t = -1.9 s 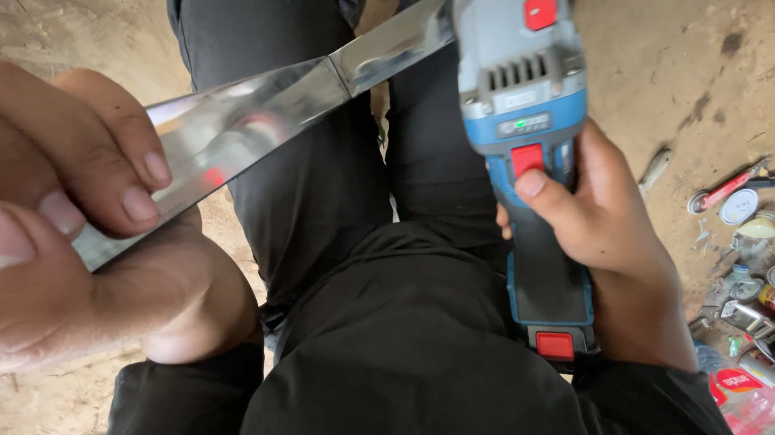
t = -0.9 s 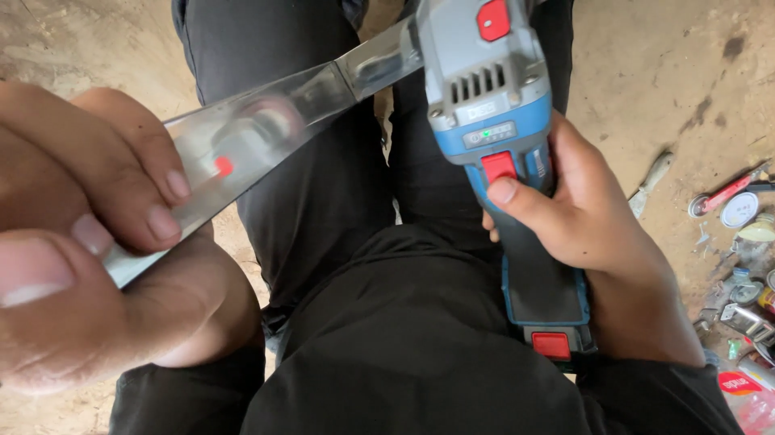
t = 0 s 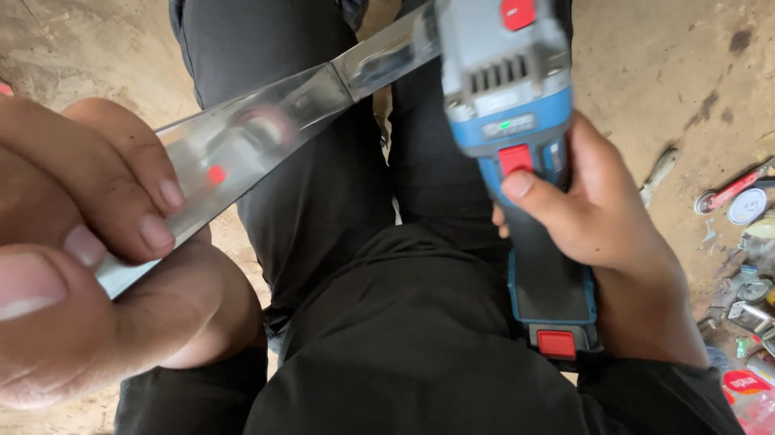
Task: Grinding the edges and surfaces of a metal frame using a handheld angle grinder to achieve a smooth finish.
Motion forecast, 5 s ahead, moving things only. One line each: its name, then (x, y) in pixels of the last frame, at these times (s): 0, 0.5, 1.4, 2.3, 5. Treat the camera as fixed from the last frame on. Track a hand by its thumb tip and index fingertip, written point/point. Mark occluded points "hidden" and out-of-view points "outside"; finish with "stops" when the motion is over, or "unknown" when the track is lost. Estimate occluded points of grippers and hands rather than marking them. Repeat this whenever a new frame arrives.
blue cordless angle grinder: (521, 157) (550, 150) (556, 145) (528, 159) (534, 162)
left hand: (178, 243)/(89, 266) (194, 244)/(115, 259) (214, 257)/(122, 323) (87, 255)/(79, 273) (109, 237)/(76, 263)
right hand: (513, 183)/(512, 126) (538, 172)/(540, 123) (544, 165)/(546, 117) (516, 184)/(516, 121) (520, 186)/(522, 133)

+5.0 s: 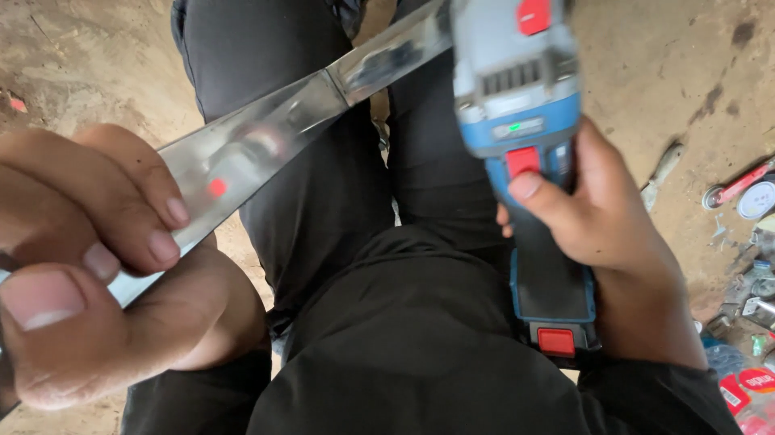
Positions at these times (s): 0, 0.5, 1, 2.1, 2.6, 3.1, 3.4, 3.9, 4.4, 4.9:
blue cordless angle grinder: (528, 160) (539, 155) (492, 170) (534, 139) (527, 137) (468, 165) (553, 130) (483, 152) (573, 125) (550, 130)
shiny metal frame: (322, 97) (321, 98) (328, 100) (322, 104) (321, 103) (344, 98) (321, 104) (337, 103) (321, 105) (322, 105)
left hand: (109, 248)/(78, 273) (128, 249)/(98, 274) (162, 234)/(125, 317) (196, 298)/(4, 337) (192, 304)/(60, 328) (211, 291)/(33, 314) (181, 336)/(18, 315) (183, 263)/(108, 278) (96, 297)/(77, 290) (105, 264)/(54, 279)
right hand: (515, 184)/(515, 132) (526, 175)/(525, 129) (487, 201)/(478, 133) (523, 155)/(520, 107) (515, 150)/(514, 100) (464, 195)/(454, 129) (540, 127)/(536, 80) (478, 177)/(469, 111) (564, 113)/(561, 69) (542, 134)/(531, 91)

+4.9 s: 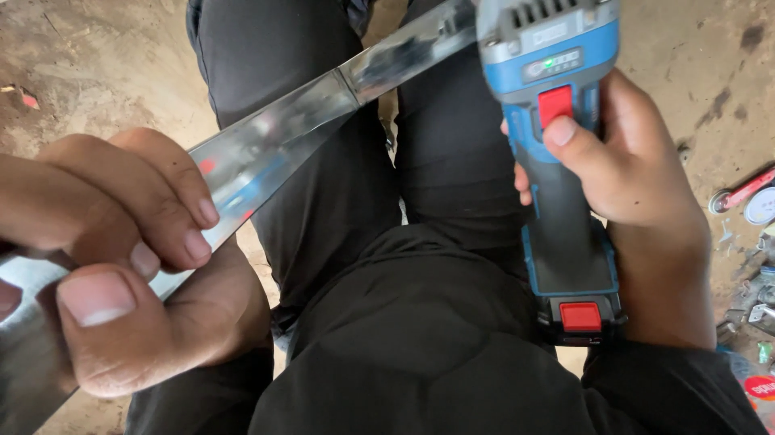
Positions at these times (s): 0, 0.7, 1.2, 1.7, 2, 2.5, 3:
blue cordless angle grinder: (558, 127) (512, 141) (558, 128) (482, 155) (556, 132) (723, 144) (695, 137)
shiny metal frame: (334, 97) (338, 96) (333, 100) (347, 96) (342, 100) (386, 112) (463, 157)
left hand: (118, 253)/(70, 264) (120, 282)/(101, 281) (160, 319)/(49, 313) (190, 273)/(75, 309) (167, 289)/(61, 312) (133, 321)/(152, 285) (235, 214)/(259, 166)
right hand: (551, 131)/(539, 88) (505, 162)/(499, 100) (545, 133)/(543, 92) (479, 184)/(471, 119) (544, 135)/(544, 91) outside/(718, 50) (769, 168)/(669, 45)

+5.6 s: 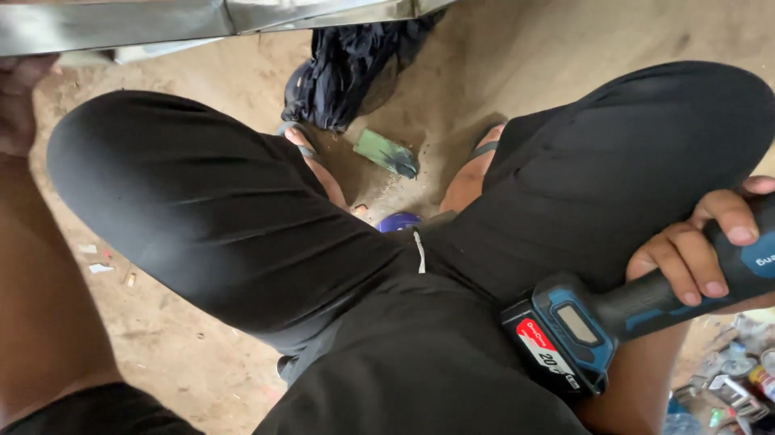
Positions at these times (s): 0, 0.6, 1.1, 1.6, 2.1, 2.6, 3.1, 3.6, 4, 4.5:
blue cordless angle grinder: (708, 272) (711, 233) (716, 220) (718, 221) (729, 225) (748, 224) (764, 211) (751, 211) (756, 198) (730, 197)
shiny metal frame: (228, 17) (237, 35) (249, 52) (256, 61) (259, 55) stops
green polishing compound bar: (386, 153) (386, 153) (386, 153) (386, 153) (386, 153) (386, 153) (386, 153) (416, 130) (647, 6) (443, 140)
left hand: (20, 101)/(4, 56) outside/(3, 40) (10, 84)/(43, 79) (61, 115)/(94, 121) (62, 172)/(80, 204) (405, 164)/(399, 149) (409, 139)/(400, 128) (403, 151)/(400, 148) (419, 184)/(432, 147) (410, 174)/(414, 126)
right hand: outside/(766, 180) outside/(717, 148) outside/(707, 142) outside/(713, 141) outside/(726, 148) outside/(737, 146) outside/(753, 139) outside/(743, 136) outside/(733, 136) outside/(700, 143)

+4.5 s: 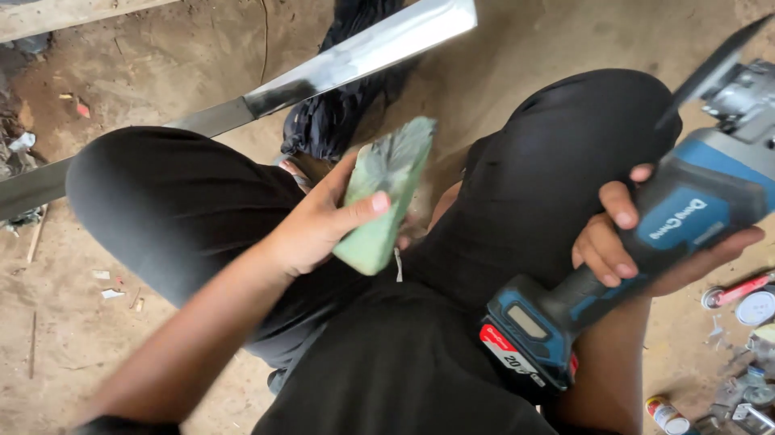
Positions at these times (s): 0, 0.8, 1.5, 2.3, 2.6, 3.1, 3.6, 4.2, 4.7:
blue cordless angle grinder: (672, 220) (507, 247) (493, 250) (505, 248) (493, 246) (502, 252) (502, 253) (556, 236) (658, 214)
green polishing compound bar: (385, 193) (275, 196) (217, 202) (223, 196) (255, 196) (297, 185) (320, 185) (361, 199) (397, 209)
left hand: (383, 207)/(388, 161) (385, 218)/(382, 142) (380, 217)/(380, 140) (379, 211)/(374, 136) (381, 215)/(383, 137) (369, 203)/(373, 134) (361, 204)/(382, 138) (382, 192)/(402, 149) (383, 210)/(382, 191)
right hand: (756, 232)/(640, 172) (512, 277)/(474, 235) (494, 274)/(462, 238) (507, 265)/(477, 228) (496, 267)/(468, 238) (507, 271)/(476, 231) (504, 271)/(477, 232) (569, 256)/(534, 208) (744, 218)/(628, 170)

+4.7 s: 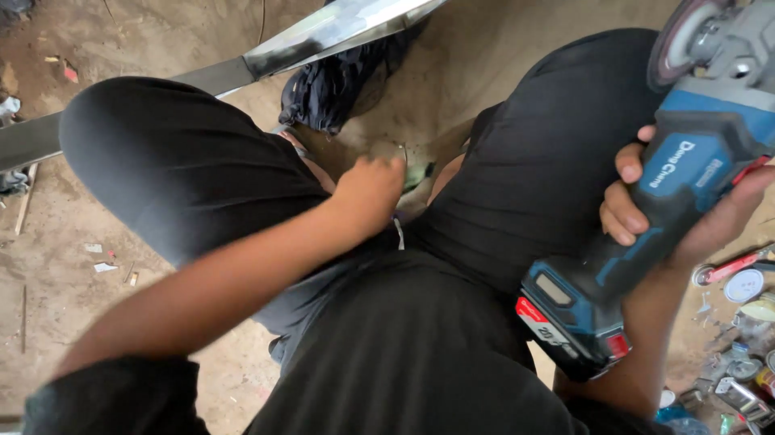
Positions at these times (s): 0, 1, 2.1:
blue cordless angle grinder: (676, 175) outside (745, 124)
green polishing compound bar: (409, 176) (329, 91) (336, 119)
left hand: (387, 187)/(386, 168) (355, 105)/(340, 85) (102, 249)/(107, 225)
right hand: (764, 173)/(645, 132) outside outside/(715, 65)

